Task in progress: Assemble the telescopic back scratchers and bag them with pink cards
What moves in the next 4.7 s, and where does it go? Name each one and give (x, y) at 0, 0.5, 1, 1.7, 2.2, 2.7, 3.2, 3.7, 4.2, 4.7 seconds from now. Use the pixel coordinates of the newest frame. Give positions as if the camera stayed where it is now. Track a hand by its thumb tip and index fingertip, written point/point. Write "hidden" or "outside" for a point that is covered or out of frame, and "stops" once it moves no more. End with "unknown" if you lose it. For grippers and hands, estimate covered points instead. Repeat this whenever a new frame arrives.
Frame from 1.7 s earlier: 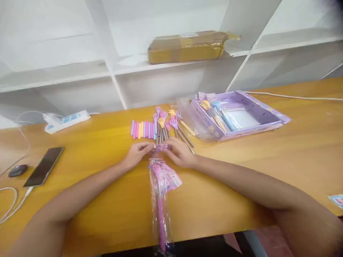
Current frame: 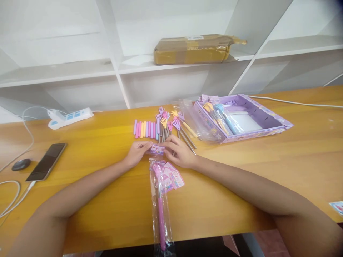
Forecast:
pink back scratcher in clear bag: (160, 200) (160, 200) (160, 201) (160, 196) (159, 196) (159, 197) (159, 196) (157, 193) (159, 191) (299, 35)
left hand: (153, 144)/(156, 147) (152, 142)/(157, 144) (153, 143)/(159, 145) (160, 153)/(162, 152) (159, 151)/(162, 151) (160, 153)/(162, 151) (160, 153)/(161, 150) (158, 151)/(159, 147) (149, 144)/(153, 140) (149, 144)/(156, 141)
right hand: (165, 150)/(157, 146) (165, 153)/(157, 149) (166, 150)/(158, 146) (168, 152)/(160, 153) (168, 156)/(160, 157) (168, 154)/(161, 155) (171, 152)/(165, 154) (171, 147)/(170, 145) (149, 192)/(159, 192) (274, 56)/(268, 54)

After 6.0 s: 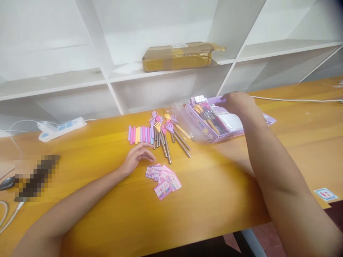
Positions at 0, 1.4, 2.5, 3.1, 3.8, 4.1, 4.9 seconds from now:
telescopic scratcher with yellow claw: (160, 134) (160, 135) (164, 136) (165, 136) (175, 120) (174, 121) (170, 126)
yellow handle grip: (137, 135) (137, 135) (137, 135) (137, 135) (146, 147) stops
left hand: (146, 150)/(152, 148) (119, 134)/(123, 131) (138, 144)/(137, 131) (140, 147)/(136, 124) (145, 150)/(148, 153) (145, 150)/(148, 153) (144, 148)/(148, 151)

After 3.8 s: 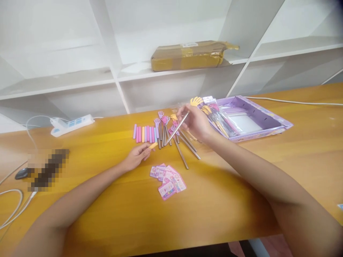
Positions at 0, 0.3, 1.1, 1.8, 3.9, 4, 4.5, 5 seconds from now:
telescopic scratcher with yellow claw: (183, 120) (182, 121) (179, 126) (171, 135) (249, 111) (253, 113) (255, 112) (241, 107)
yellow handle grip: (152, 146) (151, 147) (149, 146) (149, 147) (151, 155) (156, 155) (155, 156) (153, 154)
left hand: (151, 149)/(154, 152) (151, 149)/(154, 152) (150, 147)/(153, 150) (150, 147)/(155, 150) (152, 155)/(161, 150) (154, 157)/(163, 151) (156, 156)/(156, 162) (155, 153)/(154, 160)
right hand: (184, 103)/(180, 116) (184, 105)/(177, 118) (183, 114)/(176, 126) (169, 128)/(165, 140) unknown

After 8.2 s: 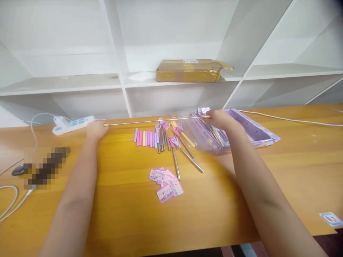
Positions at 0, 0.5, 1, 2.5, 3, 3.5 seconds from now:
telescopic scratcher with yellow claw: (156, 121) (157, 126) (160, 133) (166, 115) stops
yellow handle grip: (105, 125) (137, 127) hidden (102, 122) (104, 125) (108, 125)
left hand: (108, 126)/(107, 125) (136, 128)/(135, 131) (149, 138)/(149, 139) (100, 123)/(100, 125) (103, 127)/(104, 128) (108, 126)/(108, 129)
right hand: (202, 120)/(207, 121) (182, 127)/(181, 129) (169, 133)/(168, 135) (229, 110)/(227, 113) unknown

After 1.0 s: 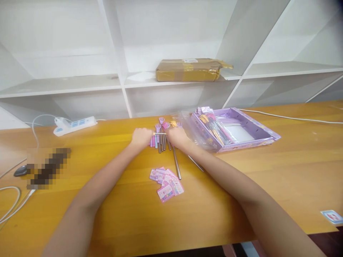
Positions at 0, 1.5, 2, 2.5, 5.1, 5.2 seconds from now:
telescopic scratcher with yellow claw: (160, 133) (165, 115) (163, 118) (166, 118) (159, 125) (159, 125)
yellow handle grip: hidden (102, 123) (104, 126) (108, 125) (154, 130) (154, 130)
left hand: (149, 138)/(149, 139) (100, 124)/(100, 126) (103, 128)/(104, 129) (108, 127)/(108, 130) (152, 135)/(159, 132) (153, 135)/(159, 132)
right hand: (169, 133)/(168, 134) (228, 109)/(227, 112) unknown

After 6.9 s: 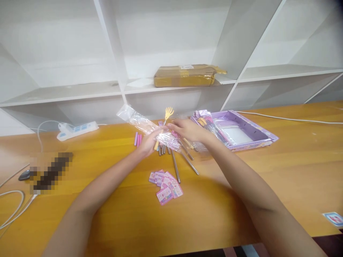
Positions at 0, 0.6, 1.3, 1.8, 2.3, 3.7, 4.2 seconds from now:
telescopic scratcher with yellow claw: (163, 126) (188, 108) (180, 120) (176, 124) (158, 118) (128, 115) (134, 112)
yellow handle grip: (158, 142) (183, 123) hidden hidden (173, 123) (144, 119) (145, 119)
clear plastic bag: (148, 128) (132, 117) (102, 106) (111, 109) (93, 104) (128, 115) (134, 113)
left hand: (163, 130)/(166, 130) (145, 112)/(153, 115) (116, 91)/(137, 103) (150, 113)/(154, 113) (137, 107)/(136, 106) (156, 119)/(156, 120) (158, 125)/(154, 125)
right hand: (167, 124)/(174, 132) (185, 99)/(183, 109) (177, 119)/(185, 131) (170, 121)/(179, 133) (181, 129)/(193, 136) (166, 136)/(163, 122) (165, 131)/(166, 133)

